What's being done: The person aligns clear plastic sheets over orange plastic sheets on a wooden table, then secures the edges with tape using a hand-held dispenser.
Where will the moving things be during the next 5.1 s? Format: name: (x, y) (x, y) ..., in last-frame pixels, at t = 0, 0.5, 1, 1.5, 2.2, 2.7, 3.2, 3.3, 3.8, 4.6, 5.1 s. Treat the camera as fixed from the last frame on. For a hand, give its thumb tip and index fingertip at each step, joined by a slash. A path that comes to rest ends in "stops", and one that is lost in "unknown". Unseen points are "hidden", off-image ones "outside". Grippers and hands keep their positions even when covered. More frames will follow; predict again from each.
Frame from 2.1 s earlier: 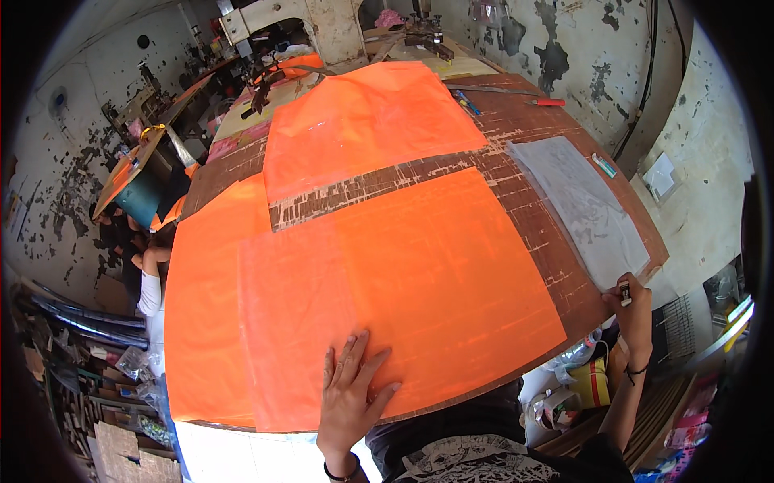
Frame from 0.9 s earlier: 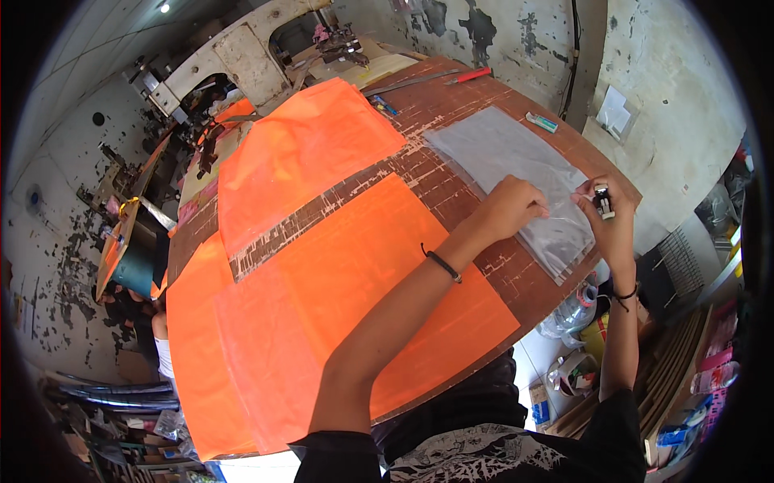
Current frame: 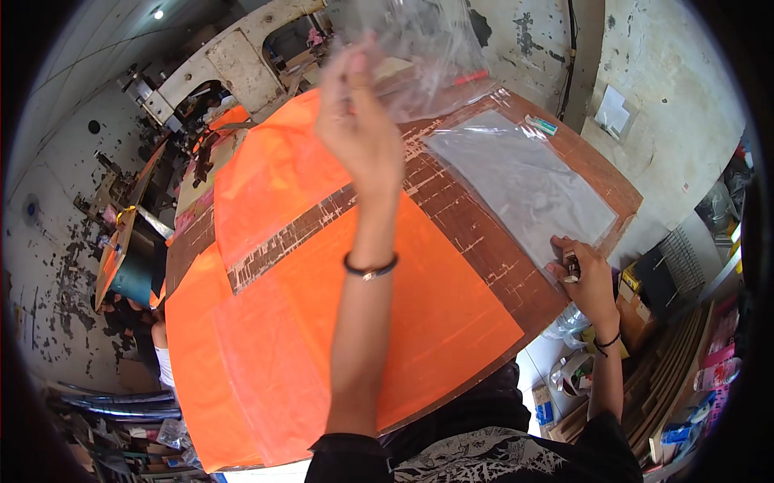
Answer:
small hand-held stapler: (572, 267) (571, 261) (554, 346) (552, 349) (561, 413) (466, 426) (560, 344) (552, 345) (555, 341) (540, 397) (542, 369)
clear plastic sheet: (417, 54) (374, 319) (413, 297) (416, 307) (452, 259) (395, 303) (419, 313) (420, 312) (431, 306) (428, 313) (427, 312)
left hand: (372, 60)/(383, 44) (392, 371)/(404, 367) (408, 401)/(437, 388) (384, 320)/(362, 268) (327, 250)/(348, 220) (311, 260)/(287, 241) (358, 255)/(330, 224) (377, 253)/(351, 219) (409, 209)/(377, 184) (410, 196)/(385, 179) (401, 194)/(380, 178)
right hand: (553, 264)/(572, 258) (555, 261)/(565, 245) (530, 341)/(545, 336) (524, 343)/(539, 346) (530, 350)/(547, 364) (448, 417)/(438, 408) (538, 338)/(548, 340) (529, 339)/(540, 342) (528, 337)/(541, 340) (512, 367)/(529, 372) (519, 358)/(528, 359)

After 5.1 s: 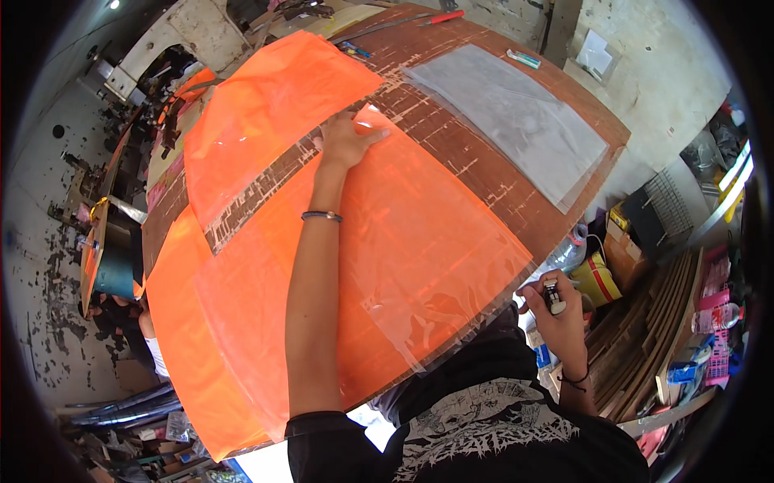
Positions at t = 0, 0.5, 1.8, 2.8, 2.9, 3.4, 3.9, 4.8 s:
small hand-held stapler: (553, 297) (575, 224) (555, 294) (555, 298) (551, 301) (554, 295) (488, 191) (514, 223)
clear plastic sheet: (423, 248) (411, 232) (416, 253) (424, 255) (424, 256) (426, 254) (428, 254) (422, 252)
left hand: (384, 128)/(360, 115) (357, 99)/(356, 109) (381, 111)/(375, 124) (391, 121)/(387, 125) (390, 120)/(386, 123) (386, 116)/(387, 122) stops
right hand: (528, 287)/(537, 287) (537, 209)/(555, 206) (526, 294)/(531, 276) (528, 290)/(529, 297) (526, 292)/(528, 300) (526, 290)/(530, 293) (470, 202)/(485, 195) (489, 232)/(511, 230)

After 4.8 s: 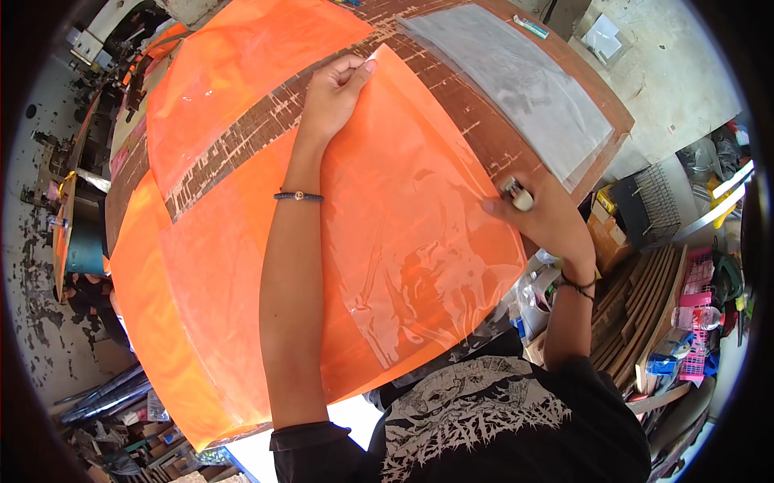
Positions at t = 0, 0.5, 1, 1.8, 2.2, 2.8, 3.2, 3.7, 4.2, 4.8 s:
small hand-held stapler: (518, 194) (555, 280) (555, 282) (550, 280) (549, 280) (556, 285) (557, 285) (571, 289) (475, 365) (509, 335)
clear plastic sheet: (411, 220) (415, 221) (411, 226) (413, 222) (427, 229) (424, 223) (425, 222) (427, 228) (419, 250) (426, 245)
orange plastic sheet: (324, 235) (331, 232) (313, 241) (325, 235) (343, 236) (339, 234) (338, 233) (335, 235) (331, 252) (335, 254)
left hand: (373, 61)/(372, 72) (373, 59)/(374, 69) (359, 81)/(352, 79) (387, 70)/(369, 83) (394, 68)/(376, 82) (386, 56)/(375, 70) stops
right hand: (490, 202)/(513, 202) (524, 282)/(533, 285) (526, 283)/(532, 285) (523, 280)/(528, 282) (521, 282)/(526, 284) (527, 286)/(530, 288) (528, 285)/(531, 286) (550, 274)/(541, 290) (494, 351)/(458, 343) (500, 333)/(489, 314)

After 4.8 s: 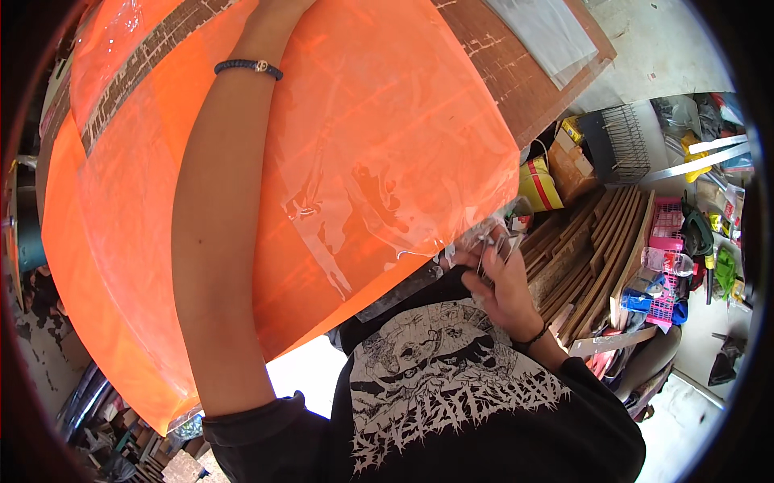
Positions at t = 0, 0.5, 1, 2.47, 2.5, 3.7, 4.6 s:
small hand-held stapler: (493, 251) (519, 236) (521, 234) (471, 283) (470, 284) (474, 275) (474, 277)
clear plastic sheet: (385, 133) (388, 142) (366, 121) (370, 166) (369, 167) (378, 172) (377, 175)
orange plastic sheet: (266, 163) (253, 158) (239, 150) (240, 199) (241, 200) (250, 209) (250, 212)
left hand: outside outside (411, 441)/(399, 383) (422, 265)/(429, 260) (426, 265)/(432, 259) (442, 259)/(447, 251) (445, 257)/(454, 252)
right hand: (485, 247)/(463, 227) (485, 224)/(489, 217) (487, 232)/(489, 210) (484, 260)/(454, 263) (485, 259)/(455, 263) (483, 241)/(451, 249) (481, 242)/(456, 255)

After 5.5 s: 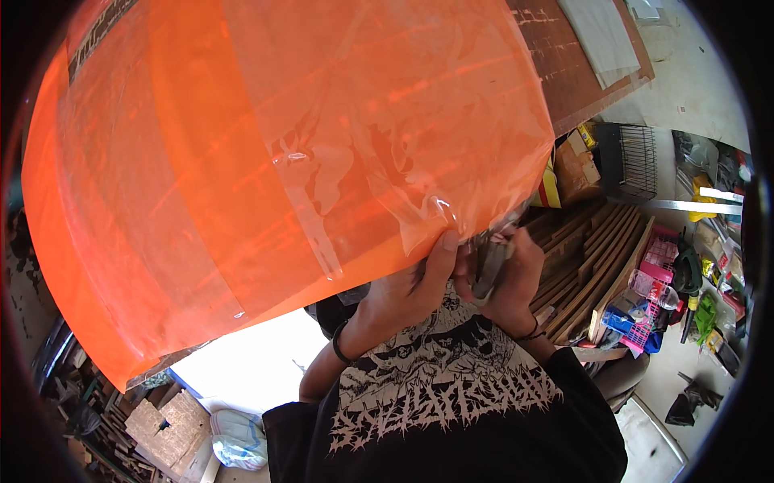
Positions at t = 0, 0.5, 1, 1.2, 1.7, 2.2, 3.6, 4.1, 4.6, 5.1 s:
small hand-held stapler: (487, 266) (604, 151) outside (637, 45) (574, 204) (557, 229) (516, 270) stops
clear plastic sheet: (389, 121) (400, 85) (400, 60) (485, 57) (417, 169) (397, 161) (398, 187) (393, 193) stops
orange plastic sheet: (232, 142) (233, 115) (225, 97) (287, 56) (284, 44) (254, 84) (248, 100) (236, 120) (232, 129) (229, 129)
left hand: (448, 234)/(457, 230) (425, 274)/(428, 277) (391, 278)/(406, 269) (387, 264)/(404, 248) (228, 273)/(246, 253) (385, 357)/(386, 314) (478, 254)/(496, 250) (467, 266)/(484, 260) (460, 267)/(475, 261) (473, 267)/(488, 260)
right hand: (525, 220)/(472, 219) (567, 137)/(576, 115) outside (599, 13)/(613, 15) (552, 173)/(565, 173) (525, 205)/(540, 199) (523, 268)/(485, 225) (513, 262)/(483, 227) (513, 265)/(486, 236) (508, 261)/(484, 236)

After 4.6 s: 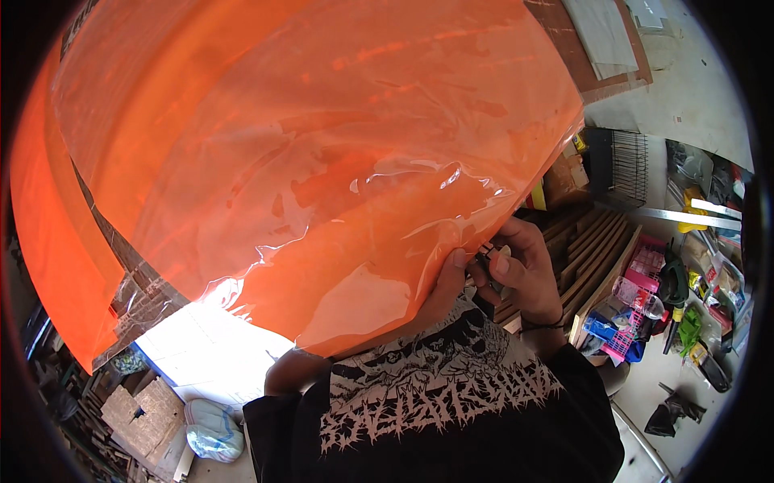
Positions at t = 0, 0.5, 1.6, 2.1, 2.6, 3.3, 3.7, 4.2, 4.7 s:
small hand-held stapler: (492, 266) (492, 264) (614, 166) outside hidden (638, 42) (611, 43) outside hidden
clear plastic sheet: (360, 175) (358, 173) (369, 163) (325, 153) (243, 44) (340, 0) (328, 34) outside hidden
orange plastic sheet: (200, 94) (196, 94) (240, 74) (229, 44) outside outside outside outside hidden
left hand: (431, 255)/(450, 250) (446, 256)/(464, 249) (445, 299)/(448, 270) (193, 376)/(221, 302) (76, 247)/(84, 203) unknown
right hand: (491, 254)/(463, 222) (486, 251)/(460, 222) (603, 122)/(585, 103) outside unknown

